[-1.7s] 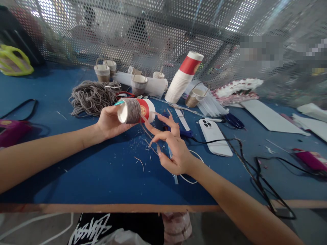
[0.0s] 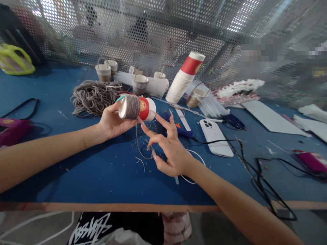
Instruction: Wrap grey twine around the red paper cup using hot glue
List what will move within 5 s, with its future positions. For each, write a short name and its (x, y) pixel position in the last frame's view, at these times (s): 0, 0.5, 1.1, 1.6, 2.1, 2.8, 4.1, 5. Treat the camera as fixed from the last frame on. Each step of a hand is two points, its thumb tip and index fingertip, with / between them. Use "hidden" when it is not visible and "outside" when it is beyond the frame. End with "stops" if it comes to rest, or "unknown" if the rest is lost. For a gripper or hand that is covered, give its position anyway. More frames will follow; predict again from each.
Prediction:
left hand: (125, 98)/(134, 98) (125, 97)/(135, 96) (128, 101)/(140, 100) (128, 100)/(139, 99) (127, 101)/(138, 100) (128, 101)/(142, 101) stops
right hand: (158, 152)/(151, 151) (162, 152)/(158, 148) (156, 149)/(152, 144) (157, 148)/(152, 144) (155, 148)/(150, 145) (155, 147)/(152, 139) (154, 148)/(149, 143) (151, 149)/(147, 137)

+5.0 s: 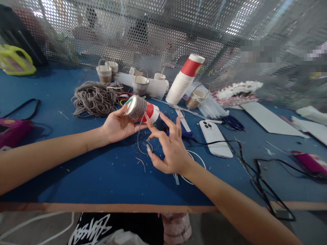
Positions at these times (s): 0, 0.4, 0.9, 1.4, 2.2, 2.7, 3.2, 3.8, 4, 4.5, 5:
red paper cup wrapped with twine: (142, 110) (141, 109) (140, 110) (147, 124) (146, 124) (145, 123) (144, 123) (143, 116) (149, 121) (150, 126) (150, 126)
grey twine strand: (138, 143) (138, 143) (139, 145) (146, 151) (145, 151) (145, 151) (144, 150) (141, 148) (142, 149) (145, 151) (146, 151)
left hand: (129, 103)/(143, 101) (129, 102)/(142, 101) (130, 111)/(138, 96) (141, 138)/(148, 104) (138, 138)/(147, 105) (136, 136)/(147, 104) (133, 134)/(145, 107) (134, 129)/(140, 101) (139, 135)/(143, 102) (147, 143)/(149, 110) (148, 144)/(147, 105)
right hand: (151, 150)/(147, 138) (158, 151)/(150, 149) (165, 151)/(167, 144) (162, 149)/(168, 133) (160, 147)/(154, 139) (162, 144)/(157, 139) (165, 143)/(160, 141) (166, 139)/(168, 131) (154, 142)/(176, 113) (152, 144)/(166, 116) (153, 143)/(163, 113)

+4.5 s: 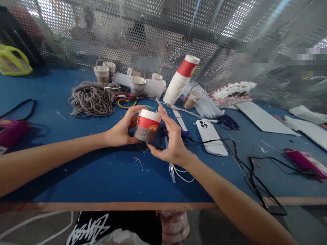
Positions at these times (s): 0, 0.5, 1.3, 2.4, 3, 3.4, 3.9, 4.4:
red paper cup wrapped with twine: (147, 125) (146, 126) (144, 122) (116, 91) (103, 90) (124, 99) (136, 111) (136, 109)
grey twine strand: (142, 150) (143, 150) (144, 148) (137, 120) (113, 138) (112, 138) (132, 143) (134, 140)
blue hot glue gun: (166, 129) (166, 129) (166, 129) (166, 129) (166, 129) (170, 128) (171, 119) hidden
left hand: (144, 142)/(146, 109) (145, 143)/(144, 105) (145, 141)/(141, 100) (129, 109)/(107, 86) (106, 107)/(116, 90) (133, 123)/(118, 88) (139, 132)/(128, 93) (139, 125)/(131, 96)
right hand: (149, 143)/(161, 115) (150, 142)/(159, 112) (150, 140)/(159, 109) (166, 134)/(159, 134) (181, 125)/(182, 114) (182, 133)/(178, 118) (174, 125)/(176, 120) (172, 120)/(171, 126)

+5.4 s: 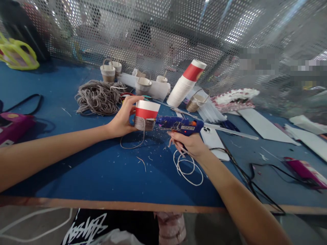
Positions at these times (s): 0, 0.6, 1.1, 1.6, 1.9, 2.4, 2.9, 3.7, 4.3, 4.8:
red paper cup wrapped with twine: (147, 115) (147, 116) (147, 114) (146, 113) (146, 113) (145, 112) stops
blue hot glue gun: (180, 125) (181, 125) (182, 124) (184, 124) (185, 123) (187, 123) (188, 122) stops
left hand: (143, 129)/(144, 100) (144, 132)/(144, 99) (144, 132)/(141, 99) (144, 132)/(141, 99) (143, 132)/(140, 97) (142, 133)/(138, 98) (140, 134)/(135, 97) (138, 132)/(132, 97) (136, 132)/(131, 97) (139, 133)/(134, 99)
right hand: (166, 132)/(175, 142) (166, 132)/(178, 144) (167, 132)/(178, 143) (169, 132)/(178, 142) (170, 131)/(179, 141) (171, 130)/(183, 143) (172, 131)/(184, 144) stops

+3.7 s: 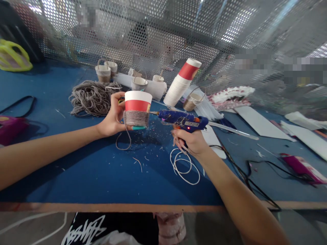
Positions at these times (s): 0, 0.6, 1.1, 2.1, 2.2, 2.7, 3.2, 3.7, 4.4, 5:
red paper cup wrapped with twine: (137, 109) (137, 108) (138, 110) (138, 109) (137, 109) (136, 108) (137, 109) (136, 110) (142, 120) (139, 127)
grey twine strand: (130, 143) (129, 143) (129, 143) (128, 143) (127, 143) (128, 143) (135, 140) (136, 139) (150, 126) (152, 134)
blue hot glue gun: (183, 120) (184, 120) (183, 120) (183, 120) (183, 120) (176, 121) (168, 131) (161, 124) stops
left hand: (133, 131)/(127, 97) (131, 132)/(126, 97) (134, 133)/(128, 98) (133, 133)/(128, 98) (132, 132)/(128, 98) (133, 132)/(125, 94) (139, 126)/(132, 91) (140, 126)/(129, 93) (139, 131)/(143, 103) (130, 137)/(149, 113)
right hand: (171, 130)/(182, 143) (172, 130)/(182, 143) (170, 131)/(182, 143) (170, 131)/(182, 143) (171, 131)/(182, 142) (169, 129)/(176, 134) (170, 134)/(172, 118) (149, 136)/(163, 125) (153, 133)/(161, 125) (152, 140)/(154, 122)

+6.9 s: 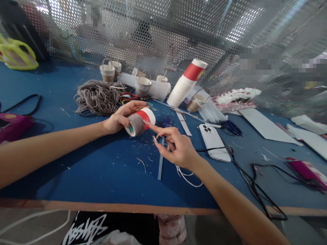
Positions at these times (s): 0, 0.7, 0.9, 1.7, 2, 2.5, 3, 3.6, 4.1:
red paper cup wrapped with twine: (141, 121) (140, 120) (140, 120) (139, 118) (140, 118) (140, 118) (140, 118) (140, 117) (139, 114)
left hand: (128, 124)/(146, 105) (123, 123)/(145, 104) (122, 123)/(144, 104) (123, 118)/(143, 102) (124, 117)/(143, 102) (125, 116)/(143, 103) (125, 115)/(142, 102) (124, 114)/(142, 101) (125, 112)/(144, 99)
right hand: (157, 144)/(157, 136) (158, 144)/(161, 140) (158, 144)/(161, 140) (158, 144)/(156, 137) (158, 145)/(156, 137) (158, 144)/(163, 140) (156, 146)/(159, 140) stops

